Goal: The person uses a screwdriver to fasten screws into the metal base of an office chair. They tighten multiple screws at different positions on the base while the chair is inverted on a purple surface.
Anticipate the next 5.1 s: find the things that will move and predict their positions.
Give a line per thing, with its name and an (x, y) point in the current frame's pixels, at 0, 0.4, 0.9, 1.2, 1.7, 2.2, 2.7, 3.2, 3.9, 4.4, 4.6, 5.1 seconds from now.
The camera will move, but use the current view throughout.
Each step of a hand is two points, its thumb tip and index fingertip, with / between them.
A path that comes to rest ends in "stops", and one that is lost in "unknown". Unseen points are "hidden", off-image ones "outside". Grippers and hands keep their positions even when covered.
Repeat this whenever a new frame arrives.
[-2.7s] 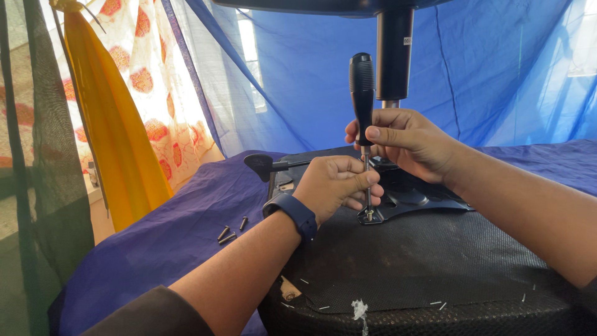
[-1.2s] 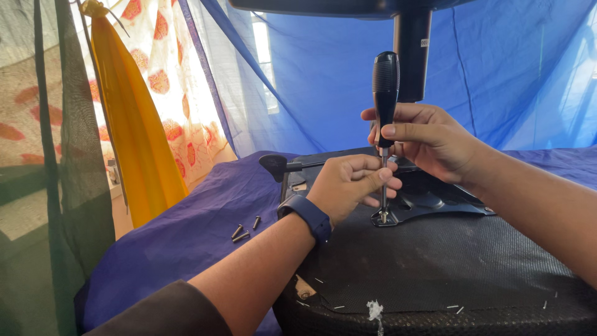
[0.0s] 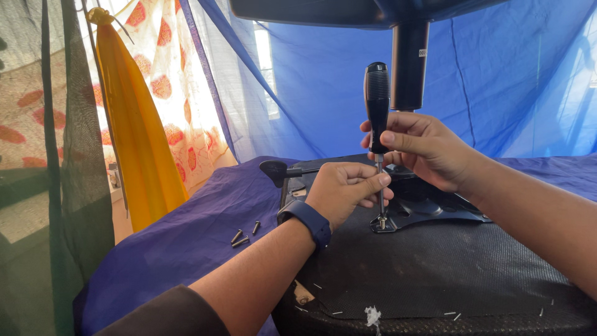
right hand: (385, 135)/(370, 133) (389, 134)/(370, 132) (388, 131)/(373, 132) (382, 135)/(367, 127) (383, 134)/(367, 120) (382, 136)/(371, 131) (385, 134)/(371, 129) (383, 132)/(369, 129) (384, 134)/(365, 129) (384, 140)/(365, 134) (375, 140)/(368, 143) (383, 130)/(374, 128)

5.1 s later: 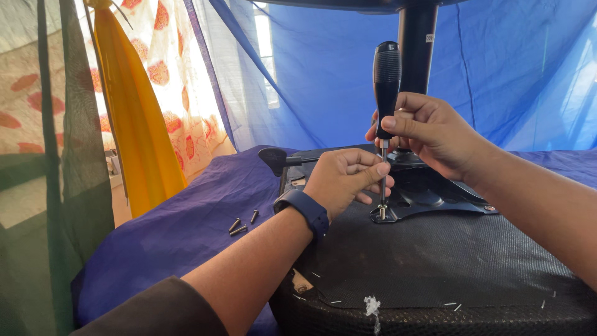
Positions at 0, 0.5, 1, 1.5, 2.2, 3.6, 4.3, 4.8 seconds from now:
right hand: (387, 119)/(377, 118) (385, 121)/(377, 116) (382, 122)/(371, 117) (382, 123)/(366, 119) (386, 122)/(367, 110) (383, 121)/(369, 112) (392, 120)/(374, 112) (390, 119)/(370, 113)

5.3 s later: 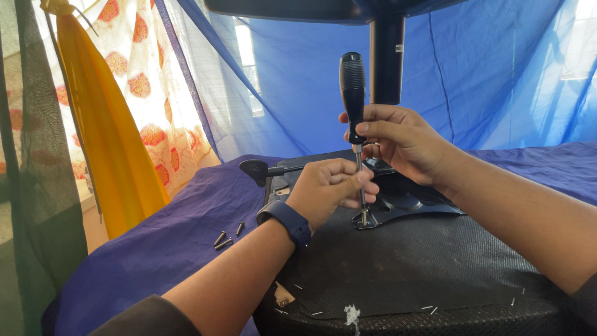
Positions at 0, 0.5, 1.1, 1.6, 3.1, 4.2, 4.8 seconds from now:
black-handled screwdriver: (356, 133) (355, 133) (355, 133) (352, 134) (355, 131) (369, 130) (400, 125)
small metal screw: (364, 218) (363, 219) (361, 219) (364, 218) (365, 217) (370, 213) (303, 213)
left hand: (363, 172)/(370, 175) (362, 173)/(365, 173) (361, 178)/(372, 177) (362, 173)/(371, 176) (363, 166)/(376, 173) (373, 215)/(374, 192) (312, 201)/(307, 190)
right hand: (361, 127)/(345, 122) (360, 126)/(345, 120) (362, 123)/(343, 117) (356, 128)/(342, 118) (367, 126)/(346, 118) (374, 115)/(357, 117) (400, 109)/(380, 114)

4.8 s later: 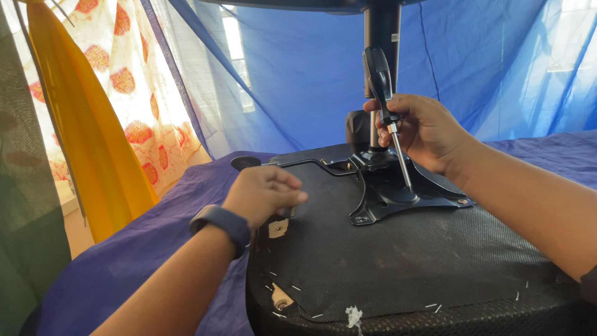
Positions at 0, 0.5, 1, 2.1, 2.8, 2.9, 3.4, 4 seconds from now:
black-handled screwdriver: (390, 119) (382, 125) (388, 119) (477, 111) (484, 111) stops
small metal screw: (293, 210) (219, 234) (234, 234) stops
small metal screw: (463, 202) (463, 202) (463, 202) (463, 202) (463, 202) (463, 202) (487, 190) (484, 190)
left hand: (302, 197)/(297, 187) (225, 227)/(220, 218) (239, 200)/(228, 201) (482, 159)/(479, 157) (485, 160)/(486, 159) (487, 159)/(487, 158) (491, 162)/(488, 164) (489, 160)/(486, 160)
right hand: (389, 102)/(369, 108) (380, 108)/(363, 115) (386, 103)/(369, 109) (488, 87)/(456, 91) (498, 87)/(461, 91) (499, 86)/(462, 91) (501, 86)/(463, 94) (504, 85)/(465, 91)

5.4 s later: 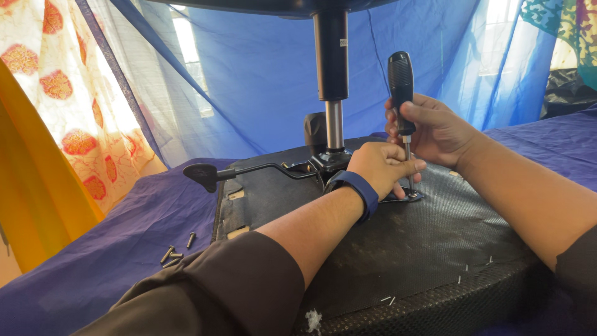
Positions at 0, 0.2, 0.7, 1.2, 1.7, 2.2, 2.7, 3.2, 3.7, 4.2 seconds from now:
left hand: (422, 165)/(414, 170) (417, 158)/(416, 155) (412, 153)/(412, 152) (413, 157)/(411, 152) (417, 163)/(415, 160) (412, 160)/(412, 157) (415, 160)/(413, 165) (417, 154)/(414, 165) (419, 154)/(414, 158) (412, 154)/(415, 158)
right hand: (406, 103)/(388, 105) (404, 107)/(389, 103) (407, 103)/(389, 102) (415, 104)/(391, 100) (412, 104)/(391, 94) (411, 104)/(395, 101) (409, 110)/(396, 95) (414, 100)/(396, 103) stops

